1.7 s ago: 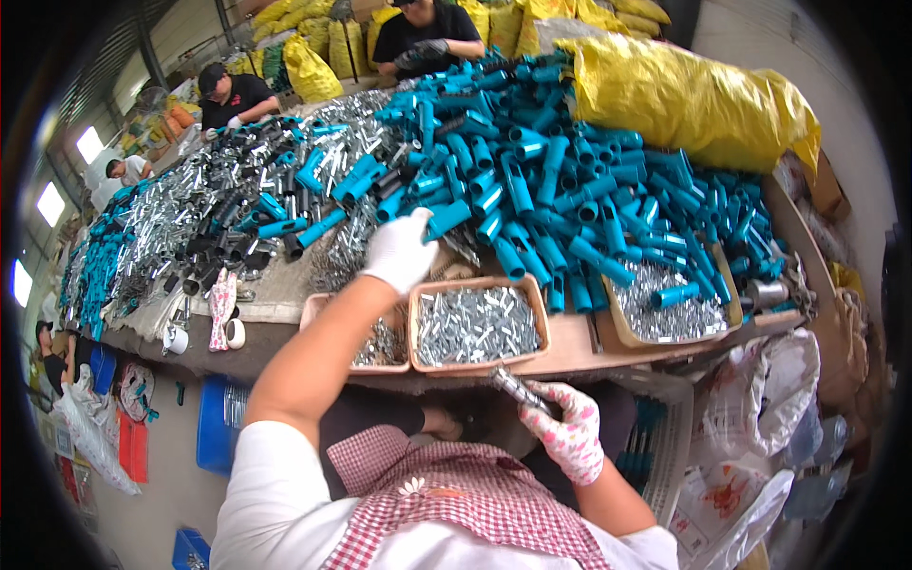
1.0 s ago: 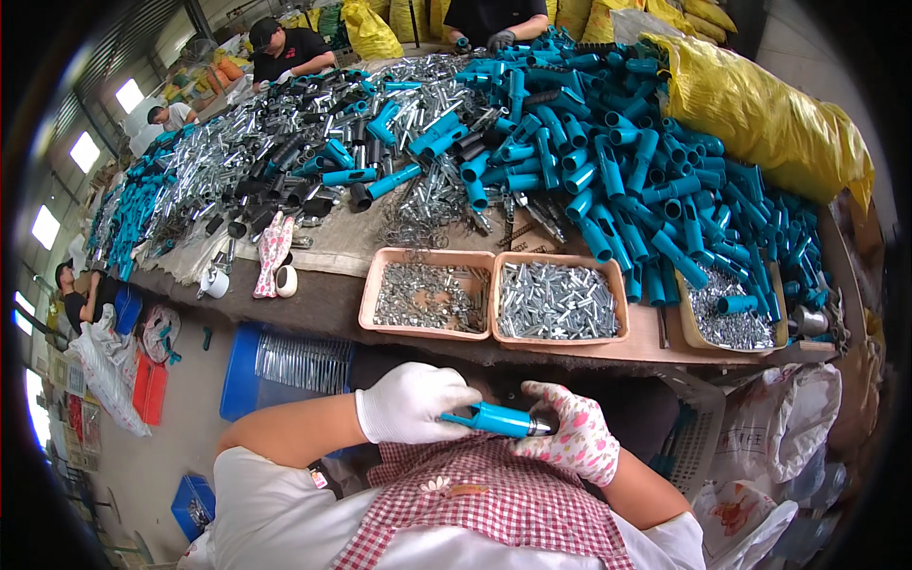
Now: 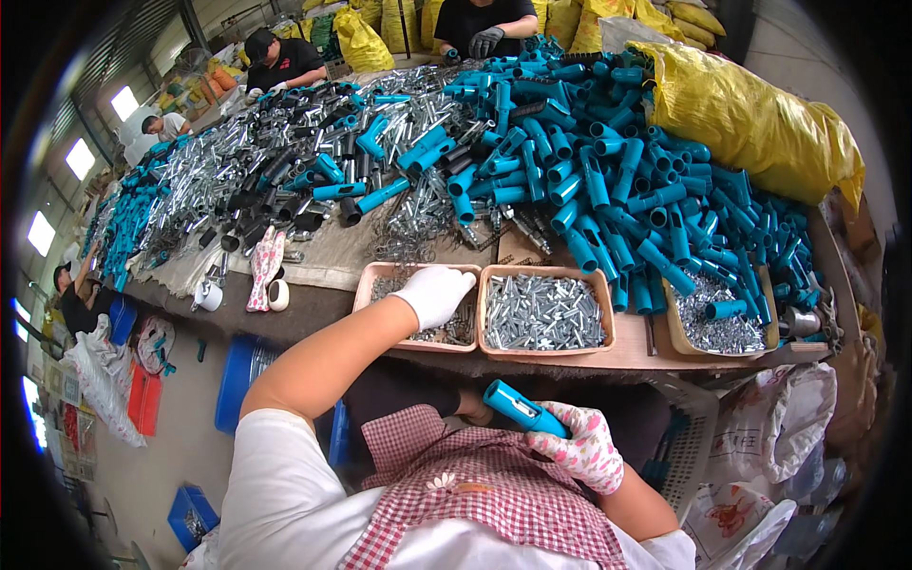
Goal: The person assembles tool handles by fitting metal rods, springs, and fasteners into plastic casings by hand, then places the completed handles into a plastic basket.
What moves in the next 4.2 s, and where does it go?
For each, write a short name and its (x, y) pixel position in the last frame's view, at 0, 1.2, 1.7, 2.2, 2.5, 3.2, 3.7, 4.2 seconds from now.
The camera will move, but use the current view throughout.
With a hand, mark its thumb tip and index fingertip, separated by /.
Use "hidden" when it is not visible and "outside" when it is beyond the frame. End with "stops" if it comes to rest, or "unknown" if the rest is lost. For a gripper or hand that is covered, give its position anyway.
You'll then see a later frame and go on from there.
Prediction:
teal straight plastic casing: (524, 410) (509, 427) (501, 431) (498, 397) (488, 390) (521, 379) stops
left hand: (453, 296)/(459, 286) (489, 434)/(480, 415) (485, 444)/(495, 401) (430, 320)/(421, 318) (408, 305)/(401, 308) (398, 303)/(396, 302) (364, 280)/(360, 284) (386, 306)/(378, 308)
right hand: (530, 438)/(527, 413) (505, 445)/(514, 403) (525, 464)/(514, 409) (527, 442)/(526, 388) (519, 432)/(516, 376) (543, 424)/(547, 371) stops

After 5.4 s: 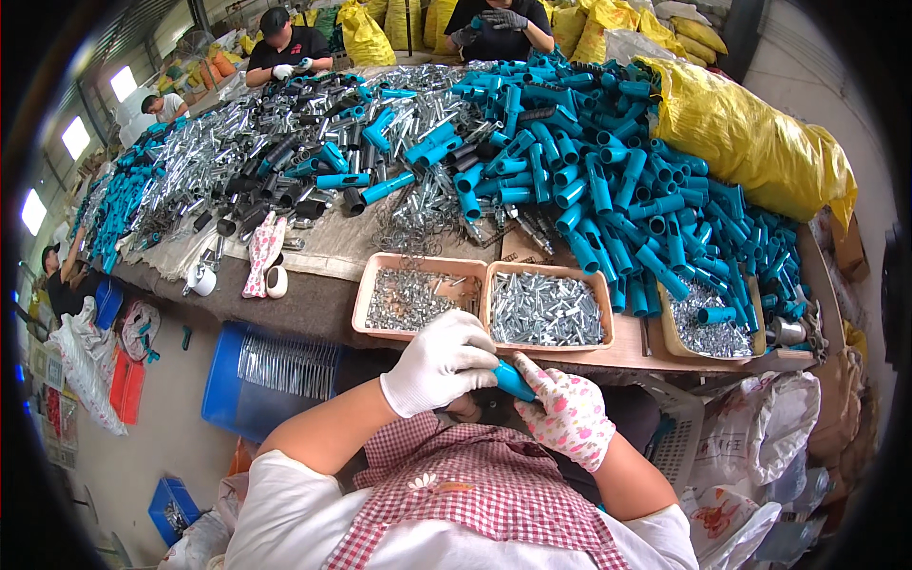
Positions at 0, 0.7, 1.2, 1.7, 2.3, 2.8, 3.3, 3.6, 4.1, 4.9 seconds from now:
teal straight plastic casing: (510, 380) (501, 416) (529, 355) (523, 341) (511, 377) (504, 405) (488, 404) (520, 330) (505, 340) (461, 414)
metal rod insert: hidden hidden (557, 425) (559, 416) (548, 432) hidden hidden hidden (538, 420) (465, 456)
black grip sleeve: (353, 201) (353, 201) (353, 201) (353, 201) (353, 201) (353, 201) (353, 201) (368, 207) (398, 221) (467, 369)
left hand: (494, 386)/(495, 365) (465, 415)/(482, 396) (438, 322)/(424, 320) (420, 299)/(417, 298) (499, 375)/(501, 367) (477, 417)/(491, 386) (475, 415)/(474, 389) (395, 222)/(371, 211) (380, 201)/(386, 192) (452, 327)/(488, 340)
right hand: (524, 410)/(520, 354) (515, 443)/(503, 379) (548, 398)/(533, 355) (554, 376)/(527, 343) (544, 394)/(497, 363) (519, 437)/(501, 393) (503, 443)/(488, 369) (541, 378)/(521, 352) (538, 378)/(502, 350) (469, 418)/(451, 420)

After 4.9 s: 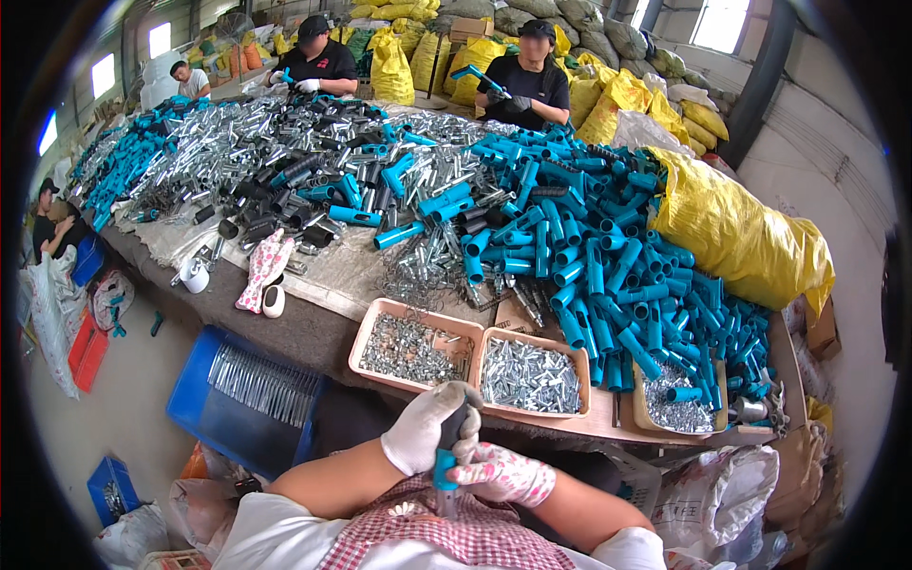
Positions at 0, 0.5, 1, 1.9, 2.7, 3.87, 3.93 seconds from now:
teal straight plastic casing: (446, 465) (433, 460) (480, 399) (472, 386) (480, 372) (484, 419) (487, 420)
metal rod insert: (446, 503) (422, 494) hidden hidden hidden hidden hidden
black grip sleeve: (455, 425) (445, 421) (461, 409) (455, 394) (459, 384) (458, 419) (461, 420)
teal angled plastic handle: hidden hidden hidden hidden (584, 237) (596, 413) (594, 419)
left hand: (451, 385)/(479, 401) (452, 439)/(463, 440) (472, 429)/(458, 412) (468, 408)/(454, 391) (472, 403)/(456, 386) (455, 432)/(452, 405) (454, 430)/(450, 405)
right hand: (453, 469)/(431, 469) (491, 306)/(491, 301) (504, 390)/(494, 379) (555, 187)/(582, 170) (584, 236)/(571, 239) (584, 430)/(569, 404) (586, 435)/(570, 406)

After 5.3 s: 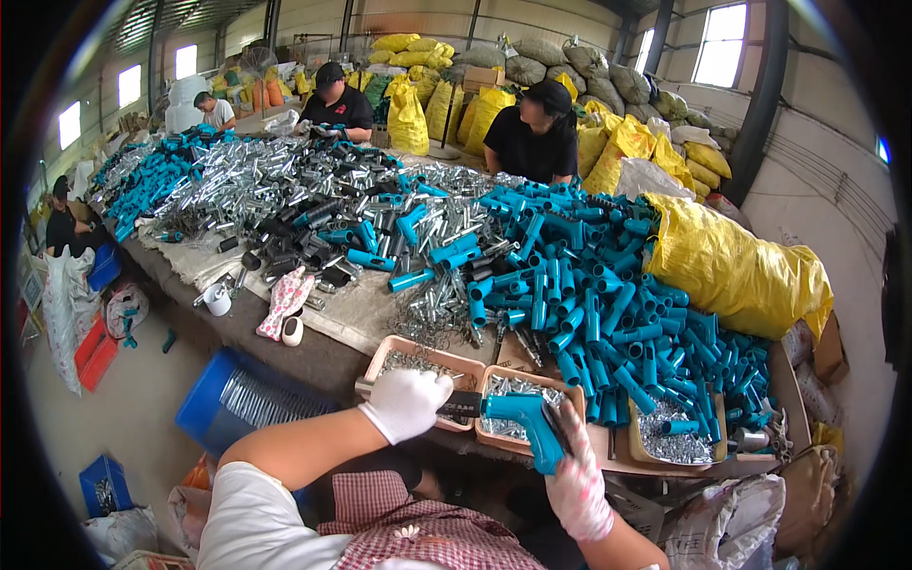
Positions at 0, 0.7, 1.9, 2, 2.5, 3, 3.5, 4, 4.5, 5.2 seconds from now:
teal straight plastic casing: hidden hidden hidden hidden (375, 389) (380, 478) hidden hidden hidden hidden
metal rod insert: (365, 388) hidden hidden hidden (380, 337) hidden hidden hidden hidden hidden
black grip sleeve: (459, 405) (462, 475) (436, 493) (436, 489) (371, 428) (365, 491) hidden hidden hidden hidden
teal angled plastic handle: (530, 419) (516, 479) (490, 494) (483, 503) (382, 478) (347, 505) hidden hidden hidden hidden
pointed metal tip: hidden hidden hidden hidden hidden hidden (473, 475) (476, 480) (483, 495) (483, 500)
left hand: (437, 407)/(437, 401) (450, 478)/(442, 465) (423, 513)/(422, 503) (416, 493)/(418, 484) (365, 349)/(392, 365) (416, 442)/(438, 453) (478, 486)/(478, 472) (482, 497)/(479, 483) (488, 508)/(489, 488) (489, 515)/(489, 499)
right hand: (543, 469)/(543, 419) (555, 447)/(542, 410) (490, 529)/(473, 453) (478, 525)/(472, 462) (432, 441)/(423, 406) (472, 335)/(480, 333) (481, 479)/(469, 465) (485, 498)/(475, 461) (496, 499)/(492, 480) (496, 508)/(506, 491)

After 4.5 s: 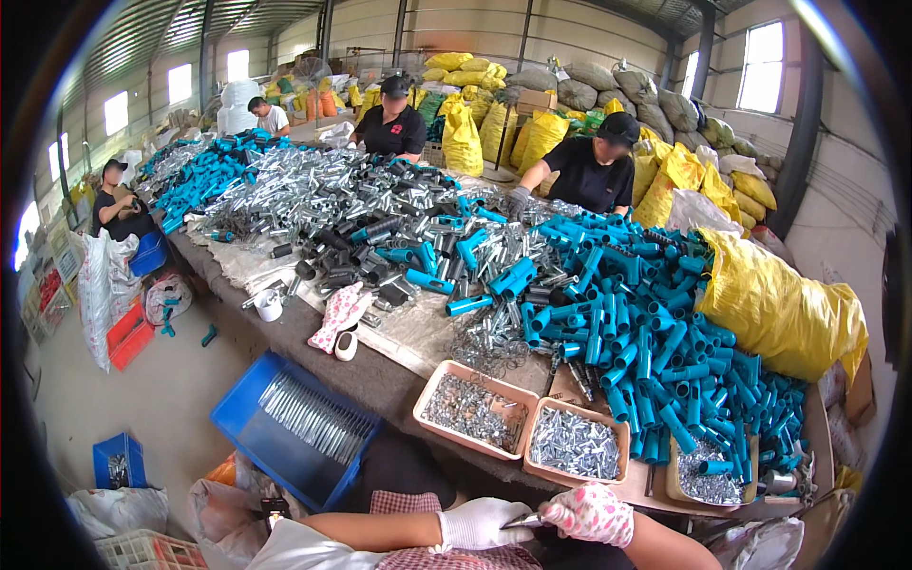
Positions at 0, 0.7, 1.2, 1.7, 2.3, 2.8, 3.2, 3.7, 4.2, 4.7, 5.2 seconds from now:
teal straight plastic casing: hidden hidden hidden hidden hidden hidden hidden hidden hidden (492, 509) (554, 526)
black grip sleeve: hidden hidden hidden hidden (511, 528) hidden hidden hidden hidden (499, 526) (571, 551)
teal angled plastic handle: hidden hidden hidden hidden (537, 548) (533, 554) hidden hidden hidden (550, 562) outside
pointed metal tip: (524, 522) (524, 526) (532, 523) (528, 534) hidden hidden hidden hidden hidden hidden (530, 486)
left hand: (528, 534)/(530, 515) (528, 541)/(529, 526) (524, 543)/(519, 528) (524, 550)/(517, 533) (504, 513)/(508, 521) (527, 527)/(533, 538) (506, 523)/(512, 525) (496, 535)/(494, 535) (478, 533)/(475, 531) (481, 478)/(493, 500) (546, 483)/(548, 504)
right hand: (538, 526)/(535, 508) (536, 535)/(546, 519) (543, 539)/(548, 493) (545, 534)/(549, 535) (537, 545)/(527, 538) (535, 542)/(527, 539) (496, 514)/(496, 500) (484, 534)/(484, 515) (478, 512)/(477, 511) (517, 562)/(504, 534) (608, 562)/(583, 555)

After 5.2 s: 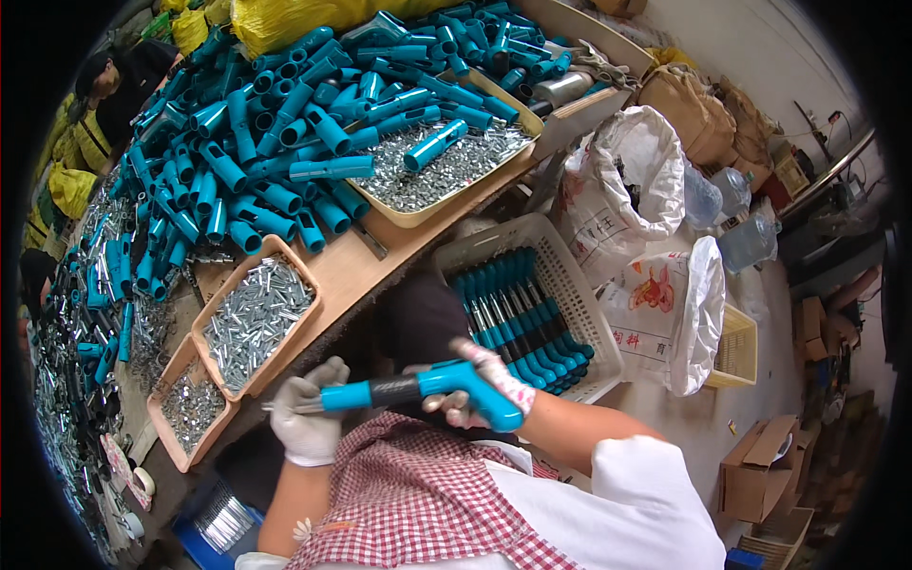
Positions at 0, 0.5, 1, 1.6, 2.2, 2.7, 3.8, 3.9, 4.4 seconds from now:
teal straight plastic casing: (346, 396) (529, 315) hidden hidden hidden hidden hidden hidden hidden
metal rod insert: (306, 408) (515, 355) hidden hidden hidden hidden hidden hidden hidden
black grip sleeve: (395, 390) (535, 286) hidden hidden hidden hidden hidden hidden hidden
teal angled plastic handle: (470, 388) (554, 246) hidden hidden hidden hidden hidden hidden hidden
pointed metal tip: (274, 408) (510, 377) hidden hidden hidden hidden hidden hidden hidden
short metal tube: hidden hidden hidden hidden hidden hidden (203, 304) (205, 295) (257, 259)
left hand: (286, 381)/(312, 391) (457, 414)/(441, 360) (402, 424)/(392, 400) (412, 423)/(400, 402) (411, 417)/(402, 396) (228, 400)/(228, 384) (195, 311)/(182, 293) (209, 317)/(194, 297) (79, 295)/(74, 303)
right hand: (452, 346)/(416, 373) (521, 296)/(526, 284) (461, 347)/(463, 334) (463, 333)/(468, 326) (465, 292)/(459, 273) (391, 293)/(365, 223) (210, 333)/(201, 270) (216, 325)/(206, 279) (257, 298)/(247, 256)

